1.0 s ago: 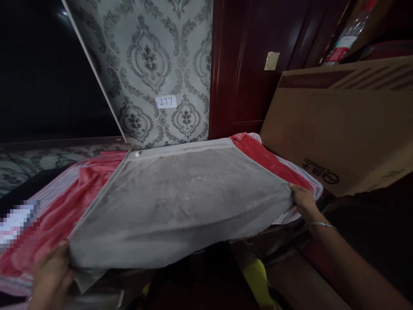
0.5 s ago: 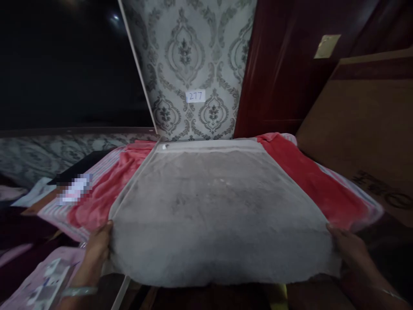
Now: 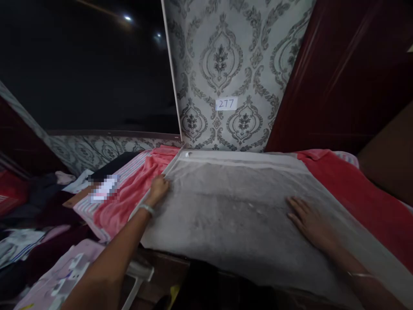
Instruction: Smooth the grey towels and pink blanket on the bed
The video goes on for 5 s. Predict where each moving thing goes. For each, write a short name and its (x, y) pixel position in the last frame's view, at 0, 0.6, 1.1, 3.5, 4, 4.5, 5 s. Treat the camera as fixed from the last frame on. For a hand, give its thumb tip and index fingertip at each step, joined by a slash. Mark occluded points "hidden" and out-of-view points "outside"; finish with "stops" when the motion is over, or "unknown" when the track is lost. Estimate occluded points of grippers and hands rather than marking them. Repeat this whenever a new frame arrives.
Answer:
grey plush towel: (232, 214) (230, 207) (234, 207) (240, 216) (231, 211) (235, 210) (229, 205)
left hand: (167, 180)/(166, 179) (181, 155)/(176, 161) (180, 155)/(176, 158) (181, 199)/(180, 186) (181, 180)/(180, 171) (185, 163)/(185, 159) (203, 160)/(203, 155)

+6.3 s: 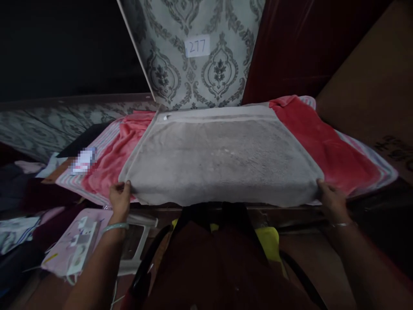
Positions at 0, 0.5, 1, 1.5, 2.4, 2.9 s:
grey plush towel: (219, 157) (221, 165) (220, 159) (221, 161) (218, 155) (215, 156)
right hand: (319, 181)/(315, 185) (324, 177)/(315, 186) (313, 171)/(317, 167) (226, 164)/(227, 154) (201, 158)/(198, 149) (199, 156)/(197, 147)

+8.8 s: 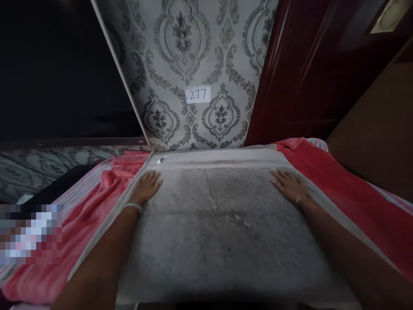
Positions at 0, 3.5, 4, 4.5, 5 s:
grey plush towel: (219, 220) (229, 231) (223, 223) (223, 218) (226, 219)
left hand: (161, 180)/(163, 175) (89, 259)/(91, 246) (126, 217)/(125, 214) (127, 213)/(128, 212) (126, 216)/(128, 212)

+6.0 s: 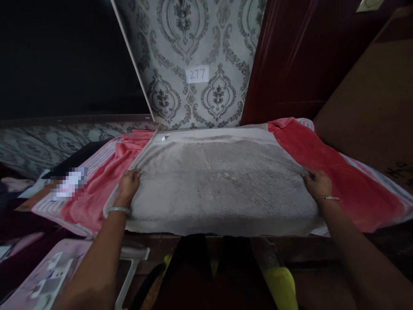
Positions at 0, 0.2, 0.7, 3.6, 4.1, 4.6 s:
grey plush towel: (218, 181) (219, 180) (218, 182) (199, 181) (199, 181) (208, 178)
left hand: (138, 175)/(140, 172) (133, 173)/(135, 173) (131, 173)/(132, 173) unknown
right hand: (302, 173)/(300, 168) (309, 171)/(307, 170) (308, 172)/(308, 173) (284, 143)/(287, 145) (281, 142)/(279, 140) (284, 176)/(278, 170)

